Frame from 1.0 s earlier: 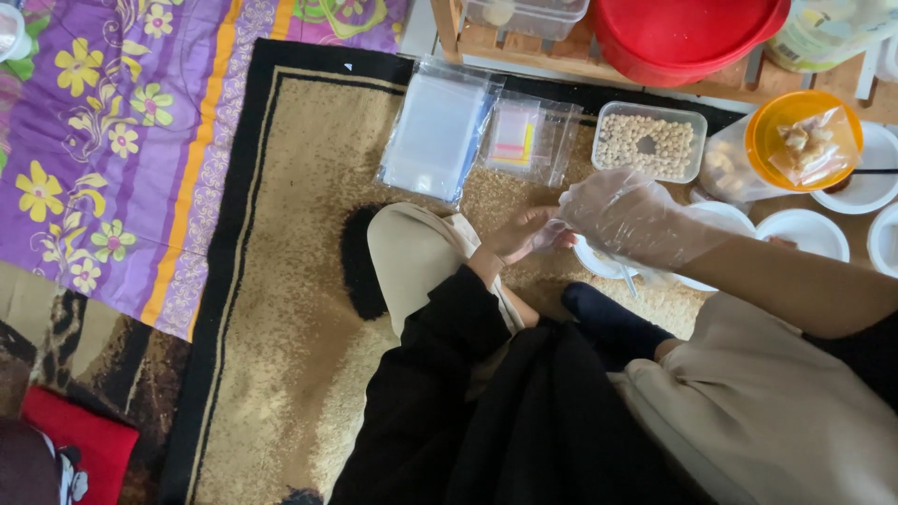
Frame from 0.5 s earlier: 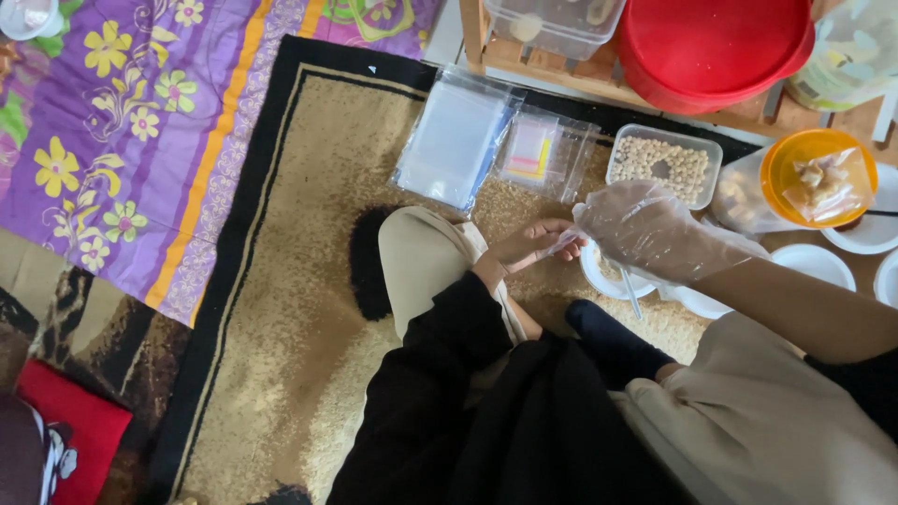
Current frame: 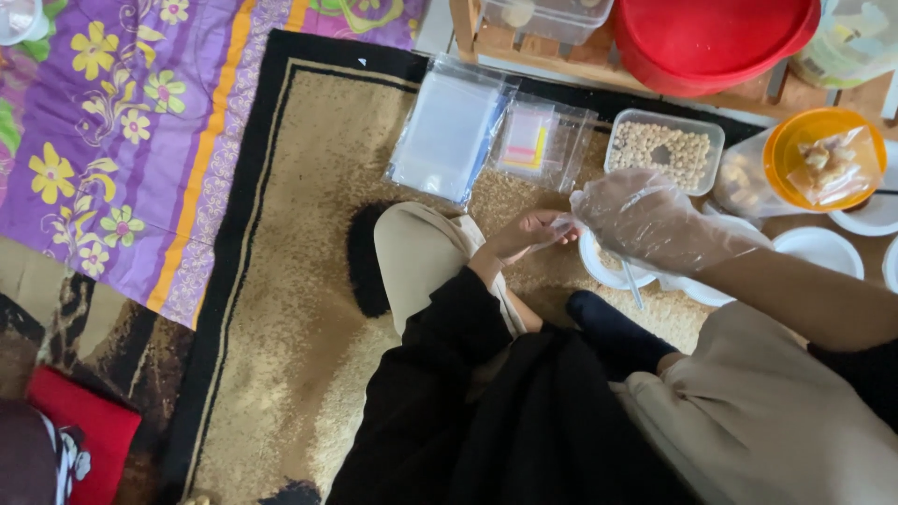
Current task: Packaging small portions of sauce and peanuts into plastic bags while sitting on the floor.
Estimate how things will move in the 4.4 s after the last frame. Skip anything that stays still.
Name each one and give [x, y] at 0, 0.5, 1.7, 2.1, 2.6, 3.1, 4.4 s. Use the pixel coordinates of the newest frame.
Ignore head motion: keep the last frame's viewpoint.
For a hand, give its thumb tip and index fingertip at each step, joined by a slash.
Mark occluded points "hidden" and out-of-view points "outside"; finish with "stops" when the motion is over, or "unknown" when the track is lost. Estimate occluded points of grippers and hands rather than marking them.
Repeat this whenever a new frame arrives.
small clear plastic bag: [561, 226] [551, 235] [482, 174] [485, 171] [492, 172] [559, 183] [562, 186]
clear rectangular container lid: [665, 150] [665, 150] [657, 152] [633, 136] [693, 31] [696, 43] [696, 43]
left hand: [556, 233]/[577, 223] [537, 226]/[566, 232] [486, 156]/[490, 156] [484, 157]/[488, 157] [499, 168]/[502, 159] [581, 199]/[573, 172] [587, 201]/[574, 171]
right hand: [600, 205]/[612, 210] [604, 200]/[609, 198] [628, 182]/[630, 173] [636, 135]/[636, 89] [675, 88]/[675, 56] [710, 152]/[720, 144] [649, 199]/[643, 193]

